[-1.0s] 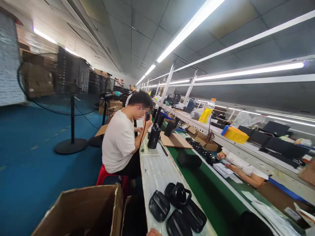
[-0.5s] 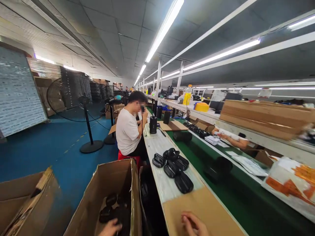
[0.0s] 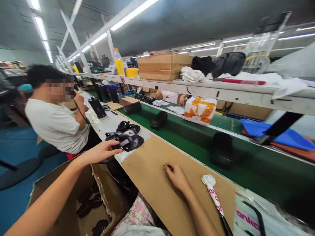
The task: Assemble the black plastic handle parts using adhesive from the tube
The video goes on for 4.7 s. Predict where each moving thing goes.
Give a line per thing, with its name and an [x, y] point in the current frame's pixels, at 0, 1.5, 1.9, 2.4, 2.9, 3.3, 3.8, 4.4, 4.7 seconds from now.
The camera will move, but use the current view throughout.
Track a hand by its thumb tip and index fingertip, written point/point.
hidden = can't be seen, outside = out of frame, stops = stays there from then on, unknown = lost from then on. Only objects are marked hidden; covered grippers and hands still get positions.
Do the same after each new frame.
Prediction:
black plastic end cap with handle: [127, 140] [189, 175] [201, 179] [190, 160] [196, 169] [197, 169] [195, 167] [196, 170] [197, 172]
black plastic end cap with handle: [121, 139] [174, 154] stops
black plastic end cap with handle: [114, 141] [158, 150] stops
black U-shaped handle strip: [256, 214] [256, 214] [256, 214] [236, 188] [199, 165] [199, 165] [197, 165] [198, 167] [196, 165]
left hand: [123, 150]/[120, 149] [178, 139]/[177, 141] [203, 172]/[204, 171] [200, 161]/[195, 166] [196, 157]/[200, 165] [197, 158]/[201, 164] [198, 159]/[198, 163] [198, 161]/[200, 165] [193, 166]/[197, 164]
right hand: [166, 165]/[163, 166] [198, 168]/[195, 167] [206, 178]/[206, 168] [235, 177]/[238, 179] [208, 164]/[209, 165] [208, 165]/[207, 163] [207, 166]/[207, 167] [207, 165]/[209, 168] [206, 168]/[204, 163]

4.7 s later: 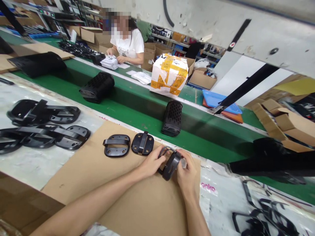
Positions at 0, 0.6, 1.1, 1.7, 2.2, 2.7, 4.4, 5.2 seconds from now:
black plastic end cap with handle: [170, 165] [167, 165] [171, 169] [171, 169] [172, 167] [171, 168] [168, 170] [182, 165]
black U-shaped handle strip: [170, 161] [167, 156] [164, 160] [164, 160] [164, 159] [165, 160] [161, 160] [176, 151]
left hand: [165, 158]/[169, 154] [167, 145]/[165, 155] [168, 149]/[167, 157] [167, 149]/[166, 157] [168, 147]/[166, 160] [172, 153]/[169, 156] [167, 149]/[164, 159] [172, 158]/[162, 166]
right hand: [179, 158]/[177, 152] [178, 160]/[175, 153] [176, 161]/[174, 152] [175, 162]/[174, 153] [176, 161]/[176, 153] [177, 159]/[176, 153] [171, 161]/[171, 151] [187, 156]/[188, 150]

